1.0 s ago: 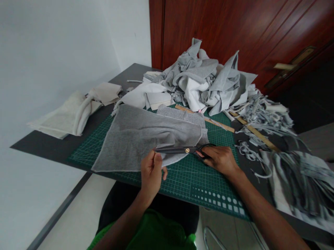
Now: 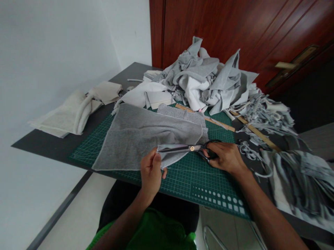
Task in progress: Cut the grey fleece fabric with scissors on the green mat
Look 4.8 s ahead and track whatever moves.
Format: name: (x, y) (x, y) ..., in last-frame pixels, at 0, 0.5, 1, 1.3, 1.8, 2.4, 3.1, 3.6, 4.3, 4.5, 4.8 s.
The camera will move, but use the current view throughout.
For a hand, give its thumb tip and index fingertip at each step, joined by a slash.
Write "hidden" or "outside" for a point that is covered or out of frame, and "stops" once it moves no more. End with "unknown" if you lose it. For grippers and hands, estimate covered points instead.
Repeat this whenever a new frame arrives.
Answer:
left hand: (160, 152)/(164, 161) (159, 153)/(164, 159) (159, 153)/(162, 165) (162, 154)/(162, 167) (159, 153)/(159, 164) (159, 152)/(156, 165) (160, 153)/(159, 165) stops

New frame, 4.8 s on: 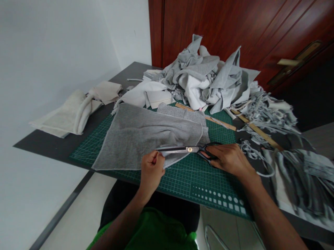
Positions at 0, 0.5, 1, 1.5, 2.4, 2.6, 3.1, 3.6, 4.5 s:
black tailor scissors: (190, 149) (197, 145) (194, 149) (194, 150) (194, 150) (193, 151) (193, 153) (193, 154) (197, 150)
left hand: (163, 154)/(158, 166) (165, 153)/(160, 165) (161, 154)/(160, 163) (163, 155)/(160, 166) (165, 154)/(161, 168) (166, 154)/(165, 166) (168, 153)/(165, 169) (165, 153)/(163, 166) (166, 151)/(166, 163)
right hand: (210, 154)/(208, 155) (216, 153)/(212, 154) (212, 153)/(212, 156) (212, 154)/(212, 156) (211, 159)/(212, 160) (211, 161)/(211, 161) (212, 162)/(213, 164) (212, 163)/(212, 165) (211, 161)/(214, 162)

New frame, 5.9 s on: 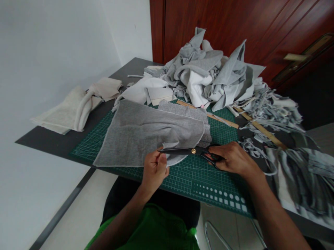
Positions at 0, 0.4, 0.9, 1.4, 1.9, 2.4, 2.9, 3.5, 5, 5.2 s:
black tailor scissors: (195, 151) (201, 143) (195, 150) (195, 152) (196, 152) (194, 152) (195, 152) (194, 153) (200, 135) (202, 127)
left hand: (169, 152)/(165, 165) (168, 152)/(165, 165) (171, 152)/(166, 168) (172, 155)/(168, 167) (169, 155)/(166, 166) (171, 155)/(165, 169) (172, 155)/(167, 170) (172, 156)/(165, 171) (162, 148)/(161, 160) (166, 149)/(161, 164)
right hand: (214, 157)/(214, 160) (213, 155)/(218, 156) (215, 159)/(215, 161) (219, 161)/(215, 162) (219, 160)/(215, 162) (216, 159)/(214, 162) (220, 160)/(215, 162) (214, 160)/(214, 162) (208, 150)/(209, 151) (207, 142)/(211, 145)

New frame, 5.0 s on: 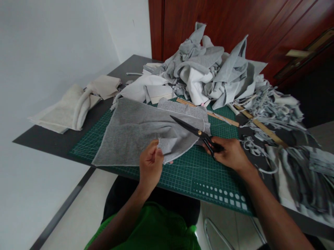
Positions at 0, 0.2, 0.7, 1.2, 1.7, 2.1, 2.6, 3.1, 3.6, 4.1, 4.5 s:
black tailor scissors: (200, 134) (202, 126) (226, 126) (230, 130) stops
left hand: (161, 147)/(161, 159) (166, 148)/(160, 163) (175, 152)/(168, 166) (177, 154)/(173, 166) (180, 154)/(179, 163) (176, 150)/(175, 159) (178, 151)/(177, 157) (177, 150)/(178, 154) (175, 150)/(176, 154) (167, 146)/(165, 159) (183, 158)/(183, 157)
right hand: (208, 149)/(209, 150) (207, 141)/(211, 144) (226, 140)/(235, 142) (243, 139)/(246, 138) (183, 159)/(175, 140) (187, 158)/(174, 154) (191, 155)/(182, 149) (193, 154)/(184, 147) (195, 151)/(186, 146) (197, 151)/(187, 145) (197, 149)/(190, 143)

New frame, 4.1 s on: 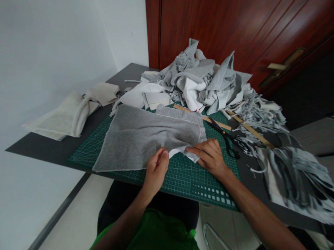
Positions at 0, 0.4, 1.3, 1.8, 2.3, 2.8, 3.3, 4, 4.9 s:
large grey fleece piece: (149, 137) (150, 138) (150, 138) (150, 138) (150, 138) (150, 138) (150, 139) (157, 135) (184, 87)
left hand: (167, 151)/(165, 162) (183, 161)/(182, 160) (182, 155)/(180, 163) (181, 157)/(180, 160) (179, 155)/(179, 159) (175, 156)/(176, 161) (140, 146)/(141, 138) (120, 153)/(130, 145) (123, 73)/(132, 77)
right hand: (195, 154)/(186, 149) (195, 152)/(188, 147) (191, 159)/(182, 156) (193, 157)/(185, 153) (194, 158)/(187, 153) (199, 150)/(191, 147) (198, 152)/(190, 152) (225, 156)/(217, 153) (243, 102)/(238, 105)

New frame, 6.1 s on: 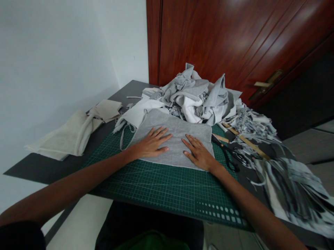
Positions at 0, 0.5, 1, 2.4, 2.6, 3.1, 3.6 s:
large grey fleece piece: (173, 140) (170, 130) (168, 129) (167, 132) stops
left hand: (168, 150)/(172, 136) (165, 136)/(168, 125) (162, 138)/(167, 126) (195, 160)/(195, 162) (195, 162)/(195, 164) (191, 165)/(190, 168) (192, 167)/(191, 161)
right hand: (185, 154)/(182, 140) (181, 141)/(179, 131) (181, 143)/(178, 132) (193, 145)/(189, 146) (192, 145)/(188, 146) (192, 146)/(188, 147) (233, 153)/(230, 148)

